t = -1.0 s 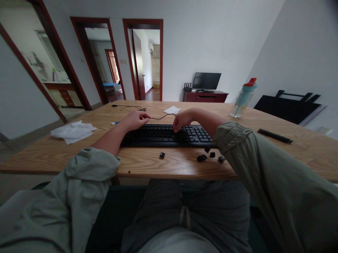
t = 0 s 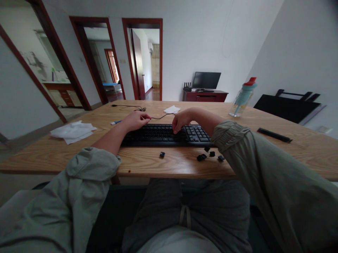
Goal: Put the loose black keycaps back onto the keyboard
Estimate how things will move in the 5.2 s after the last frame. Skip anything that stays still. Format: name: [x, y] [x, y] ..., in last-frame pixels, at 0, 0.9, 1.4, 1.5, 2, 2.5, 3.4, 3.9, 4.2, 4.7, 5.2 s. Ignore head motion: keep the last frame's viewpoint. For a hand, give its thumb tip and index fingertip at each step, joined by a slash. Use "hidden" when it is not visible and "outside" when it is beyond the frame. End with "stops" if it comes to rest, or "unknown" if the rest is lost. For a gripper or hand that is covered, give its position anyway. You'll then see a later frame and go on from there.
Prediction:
black keycap: [175, 127] [175, 116] [176, 116] [176, 116] [179, 115] [174, 131] [175, 131] [175, 131] [175, 132] [176, 133] hidden
left hand: [150, 121]/[150, 120] [175, 123]/[176, 119] [176, 119]/[176, 115] [176, 119]/[175, 115] [178, 120]/[177, 114] [174, 131]/[174, 130] [174, 133]/[176, 132] [173, 133]/[176, 133] [171, 133]/[177, 136] stops

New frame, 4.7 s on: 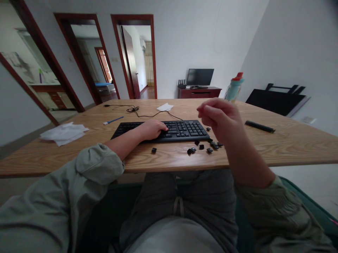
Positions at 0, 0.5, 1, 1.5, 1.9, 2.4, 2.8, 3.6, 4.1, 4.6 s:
left hand: [159, 130]/[168, 132] [161, 130]/[168, 130] [161, 131]/[167, 132] [159, 133]/[166, 135] [160, 129]/[168, 127] [158, 139]/[163, 138] [111, 134]/[112, 133] [119, 138]/[118, 130] [126, 145]/[126, 137] [156, 153]/[156, 152]
right hand: [204, 107]/[198, 112] [191, 222]/[188, 221] [192, 202]/[185, 203] [193, 203]/[186, 203] [192, 203]/[185, 203] [192, 204]/[185, 204] [190, 205]/[183, 205] [194, 211]/[189, 206] [248, 146]/[245, 141] [210, 154]/[206, 135]

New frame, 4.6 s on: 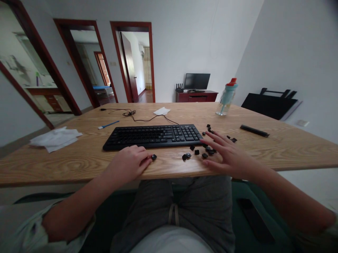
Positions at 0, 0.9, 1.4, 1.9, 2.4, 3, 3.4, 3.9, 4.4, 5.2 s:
black keyboard: [154, 136] [154, 136] [154, 136] [154, 136] [154, 136] [155, 134] [159, 132] [162, 129] stops
black keycap: [154, 157] [185, 158] hidden hidden hidden hidden hidden hidden hidden hidden
left hand: [150, 159]/[150, 159] [184, 165]/[182, 162] [193, 164]/[195, 156] [215, 167]/[217, 155] [190, 163]/[198, 150] [136, 146]/[132, 127] [141, 140]/[134, 126] [148, 138]/[141, 125] [144, 137]/[138, 126] [135, 128]/[133, 125]
right hand: [205, 160]/[201, 140] [211, 128]/[207, 133] [208, 146]/[202, 136] [208, 149]/[202, 136] [213, 138]/[210, 131] [210, 129]/[208, 128] [226, 136]/[224, 136] [225, 137]/[222, 136] [199, 137]/[197, 124] [212, 133]/[207, 135]

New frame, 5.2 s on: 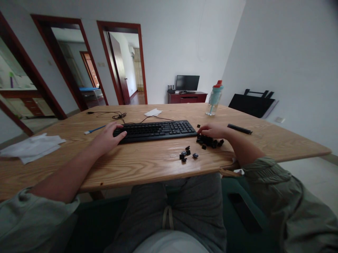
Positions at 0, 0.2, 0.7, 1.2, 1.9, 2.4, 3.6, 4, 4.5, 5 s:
pile of black keycaps: [210, 142] [210, 143] [208, 145] [206, 145] [202, 143] [210, 144] stops
black keycap: hidden hidden hidden hidden [200, 143] [157, 132] [121, 128] stops
left hand: [125, 132]/[122, 128] [123, 131]/[121, 127] [123, 134]/[122, 130] [119, 125]/[118, 123] [125, 132]/[125, 130] [159, 137]/[158, 129] [120, 130]/[122, 129] [120, 130]/[122, 129] [121, 130]/[122, 128] [119, 132]/[124, 131]
right hand: [202, 134]/[198, 135] [202, 136]/[199, 138] [203, 142]/[201, 141] [199, 143]/[199, 142] [199, 147]/[200, 147] [159, 136]/[156, 132] [164, 131]/[162, 127] [165, 131]/[163, 128] [165, 131]/[164, 131] [164, 132]/[164, 132]

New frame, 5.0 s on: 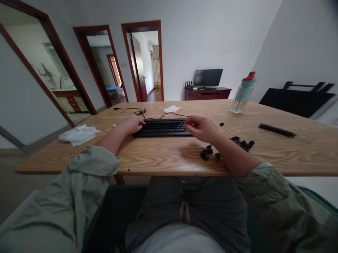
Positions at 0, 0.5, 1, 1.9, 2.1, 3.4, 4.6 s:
right hand: [186, 127]/[185, 127] [186, 127]/[186, 127] [186, 127]/[186, 128] [186, 127]/[186, 129] [186, 128]/[186, 129] [186, 129]/[186, 131] [208, 154]/[201, 147]

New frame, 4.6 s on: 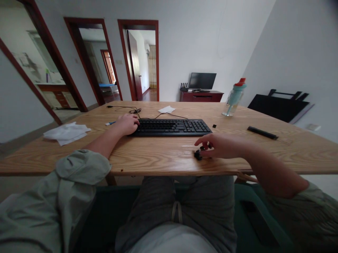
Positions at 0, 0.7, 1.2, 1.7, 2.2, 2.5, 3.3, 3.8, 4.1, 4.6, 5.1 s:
black keycap: [199, 152] [175, 126] [173, 128] [140, 125] [139, 124] [139, 124] [140, 124] [140, 125] [140, 126] hidden hidden
left hand: [136, 125]/[140, 125] [173, 132]/[175, 129] [172, 131]/[174, 132] [140, 125]/[139, 125] [139, 126]/[139, 126] [138, 126]/[139, 126] [137, 126]/[140, 126] [136, 126]/[139, 126] [138, 126]/[140, 126] [137, 126]/[140, 126] [134, 128]/[140, 127]
right hand: [202, 154]/[196, 148] [175, 129]/[176, 129] [173, 130]/[172, 130] [178, 129]/[176, 130] [178, 129]/[177, 130] [183, 122]/[182, 124] [193, 128]/[192, 129] [193, 129]/[192, 130] stops

